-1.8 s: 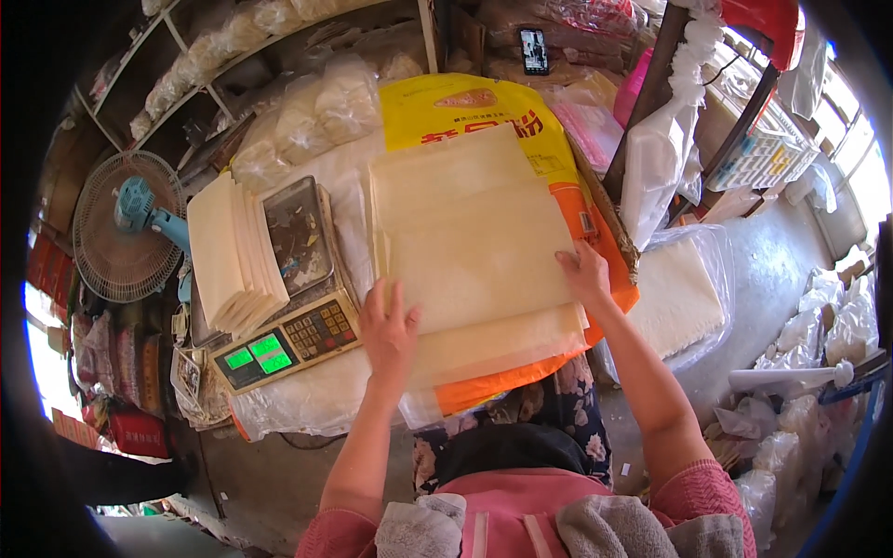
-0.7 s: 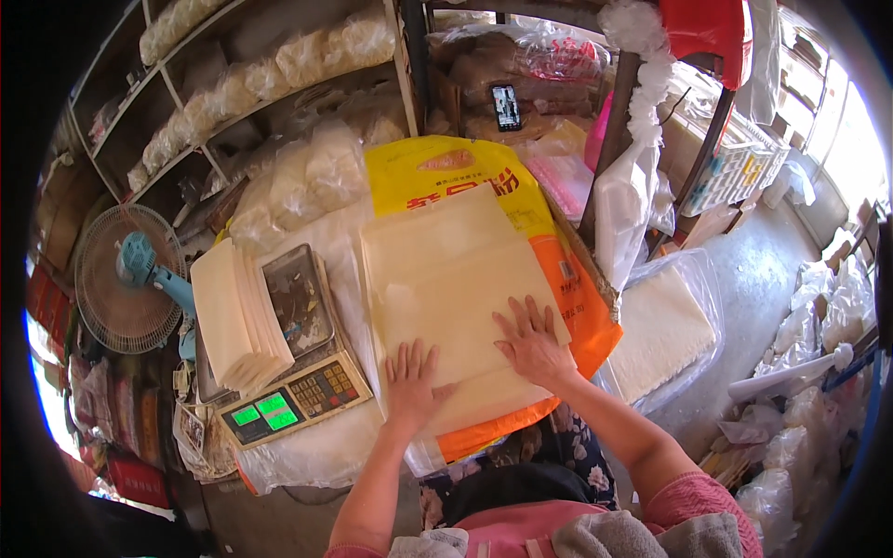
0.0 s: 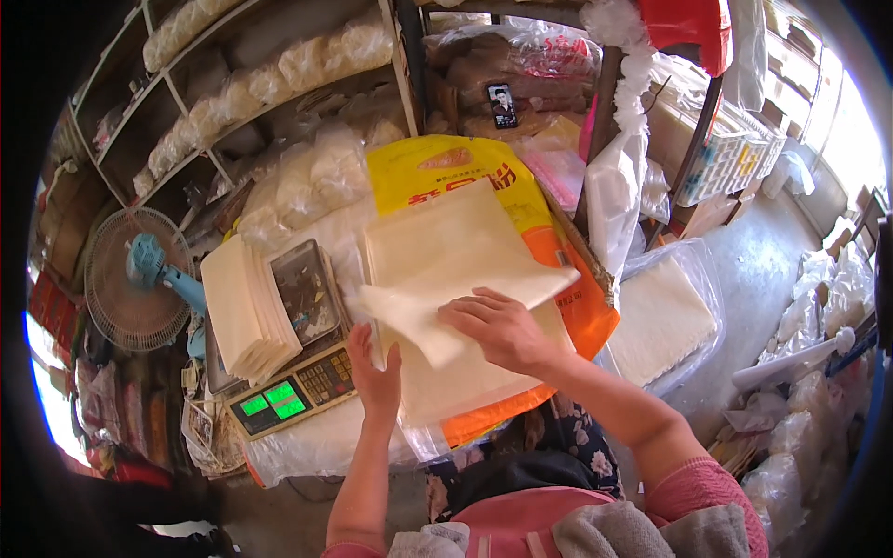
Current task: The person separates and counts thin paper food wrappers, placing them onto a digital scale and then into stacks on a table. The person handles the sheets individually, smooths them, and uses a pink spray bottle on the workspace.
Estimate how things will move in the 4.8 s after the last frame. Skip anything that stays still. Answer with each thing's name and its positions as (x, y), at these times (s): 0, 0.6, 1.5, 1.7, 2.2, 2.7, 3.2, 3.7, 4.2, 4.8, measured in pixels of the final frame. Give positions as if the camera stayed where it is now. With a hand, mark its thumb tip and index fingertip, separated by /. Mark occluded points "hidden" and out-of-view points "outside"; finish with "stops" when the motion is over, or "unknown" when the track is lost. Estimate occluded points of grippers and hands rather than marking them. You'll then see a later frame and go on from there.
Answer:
thin cream wrapper sheet: (467, 290) (468, 318) (465, 310) (477, 321) (472, 311) (469, 311) (469, 312) (407, 312) (227, 296) (234, 296)
left hand: (395, 347)/(364, 324) (425, 352)/(408, 335) (429, 364)/(419, 341) (421, 342)/(409, 342) (418, 318)/(402, 316) (457, 323)/(437, 299) (458, 323)/(438, 298) (418, 354)/(385, 323) (227, 320)/(210, 302) (263, 264)/(237, 246)
right hand: (475, 337)/(448, 315) (521, 318)/(529, 317) (525, 353)/(505, 311) (539, 332)/(539, 318) (525, 293)/(538, 300) (495, 311)/(493, 272) (497, 313)/(496, 281) (477, 377)/(478, 348) (509, 371)/(505, 343) (491, 380)/(482, 361)

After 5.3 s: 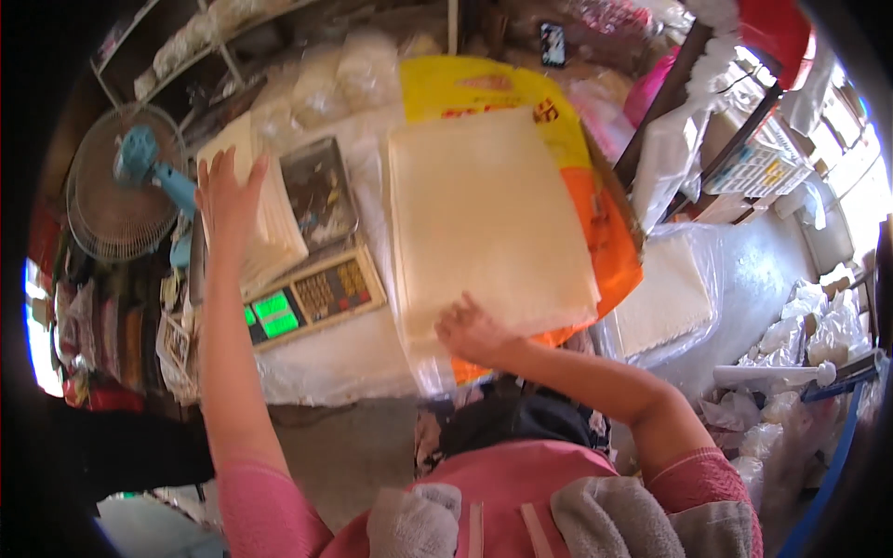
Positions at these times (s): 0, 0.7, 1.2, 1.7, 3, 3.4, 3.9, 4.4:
thin cream wrapper sheet: (486, 226) (488, 221) (538, 34) (504, 190) (483, 274) (481, 214) (475, 221) (477, 227)
left hand: (257, 166)/(231, 150) (450, 277)/(438, 256) (472, 274)/(445, 241) (478, 271)/(448, 239) (389, 307)/(388, 304) (411, 250)/(395, 228) (470, 299)/(452, 258) (452, 297)/(454, 260)
right hand: (448, 336)/(444, 326) (476, 306)/(474, 277) outside (555, 254)/(532, 234) (590, 301)/(580, 291) (573, 259)/(583, 262) (573, 255)/(587, 228) (523, 302)/(515, 281)

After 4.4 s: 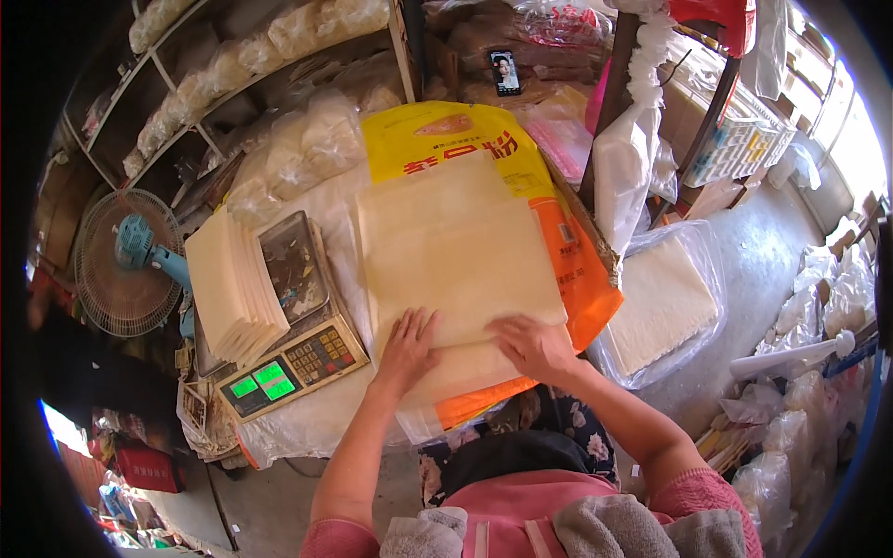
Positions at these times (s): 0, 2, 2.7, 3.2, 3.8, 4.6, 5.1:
thin cream wrapper sheet: (458, 276) (461, 300) (473, 298) (469, 282) (466, 290) (470, 301) (224, 278)
left hand: (437, 348)/(434, 313) (456, 348)/(438, 305) (425, 345)/(421, 327) (426, 287)/(401, 277) (461, 297)/(438, 269) (460, 347)/(440, 308) (206, 300)/(191, 272)
right hand: (500, 348)/(490, 328) (517, 303)/(526, 267) (544, 331)/(525, 301) (523, 274)/(542, 278) (491, 288)/(492, 254) (487, 313)/(486, 296) (491, 349)/(483, 337)

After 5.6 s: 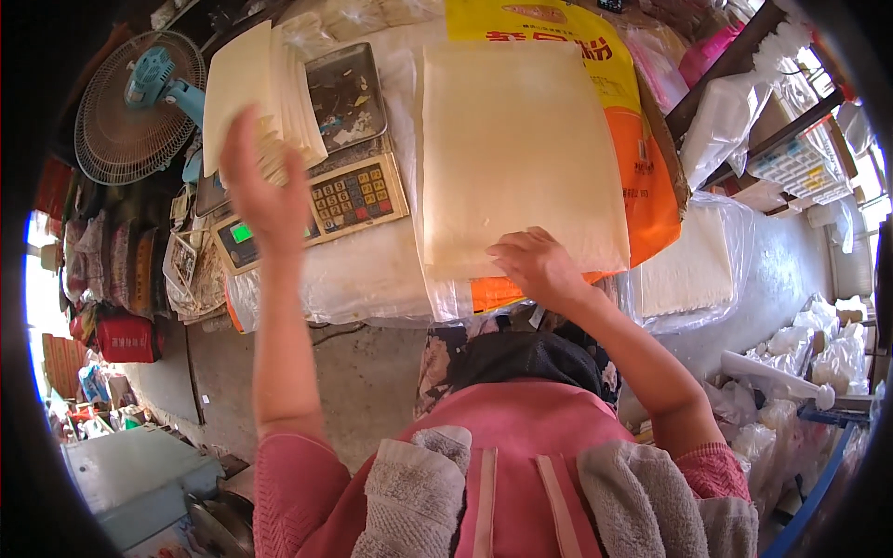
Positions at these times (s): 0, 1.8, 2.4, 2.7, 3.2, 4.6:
thin cream wrapper sheet: (522, 160) outside (587, 153) (560, 154) (543, 131) (553, 165)
left hand: (289, 140)/(254, 106) (512, 168)/(492, 134) (466, 208)/(478, 185) (435, 218)/(440, 210) (452, 180)/(438, 159) (533, 268)/(560, 254)
right hand: (506, 261)/(500, 247) outside (584, 278)/(561, 255) (656, 233)/(637, 206) (618, 188)/(624, 195) (573, 239)/(558, 208)

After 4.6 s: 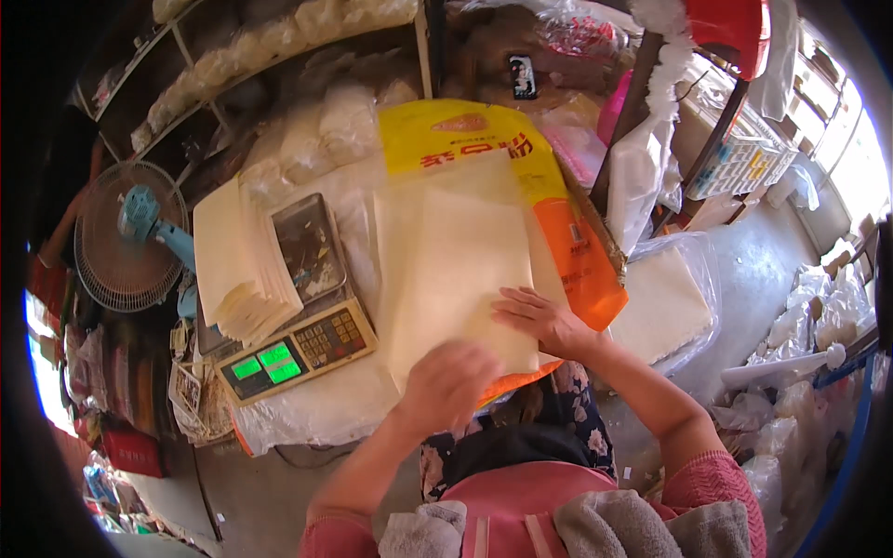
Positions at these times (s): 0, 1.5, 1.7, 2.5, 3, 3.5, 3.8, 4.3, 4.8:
thin cream wrapper sheet: (463, 293) (471, 284) (473, 272) (472, 263) (420, 258) (231, 244) (229, 241) (215, 239) (215, 239)
thin cream wrapper sheet: hidden hidden hidden hidden (480, 268) (480, 268) (480, 268) (475, 266) (512, 202)
left hand: (477, 372)/(494, 356) (448, 324)/(437, 292) (426, 284)/(418, 278) (461, 262)/(437, 239) (425, 299)/(393, 274) (208, 266)/(184, 244) (231, 263)/(223, 244) (408, 378)/(417, 369) (453, 367)/(448, 339)
right hand: (519, 334)/(498, 312) (521, 327)/(503, 277) (525, 282)/(522, 262) (495, 258)/(491, 229) (470, 313)/(469, 293) (511, 338)/(506, 316) (486, 358)/(476, 342) (473, 332)/(479, 333) (538, 167)/(531, 168)

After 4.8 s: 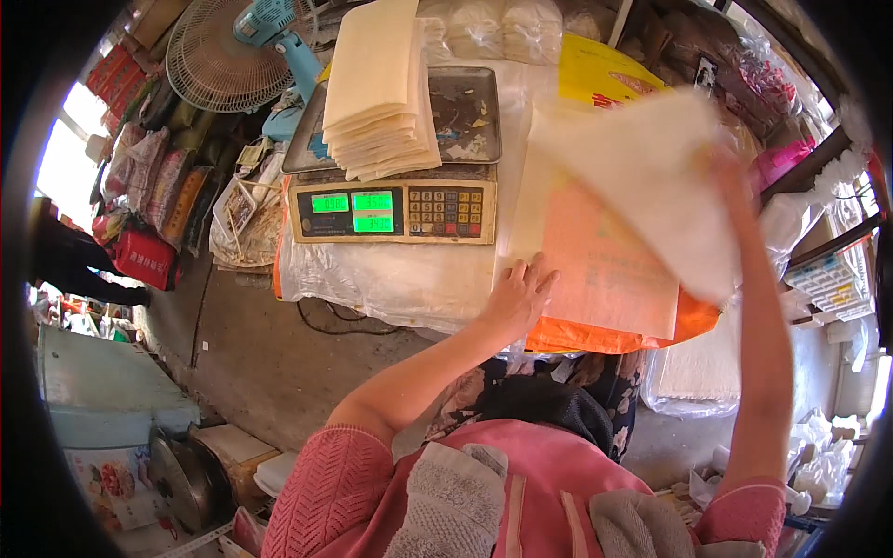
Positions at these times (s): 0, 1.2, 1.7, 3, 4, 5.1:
thin cream wrapper sheet: (649, 181) (574, 227) (571, 214) (581, 247) (574, 217) (590, 239)
left hand: (542, 300)/(552, 272) (510, 262)/(513, 257) (561, 266)/(561, 222) (516, 274)/(534, 251) (549, 203)/(538, 186) (586, 263)/(586, 240)
right hand: (710, 167)/(701, 163) (676, 315)/(674, 296) (660, 248)/(672, 242) (627, 320)/(626, 298) (648, 240)/(650, 236) (618, 266)/(627, 254)

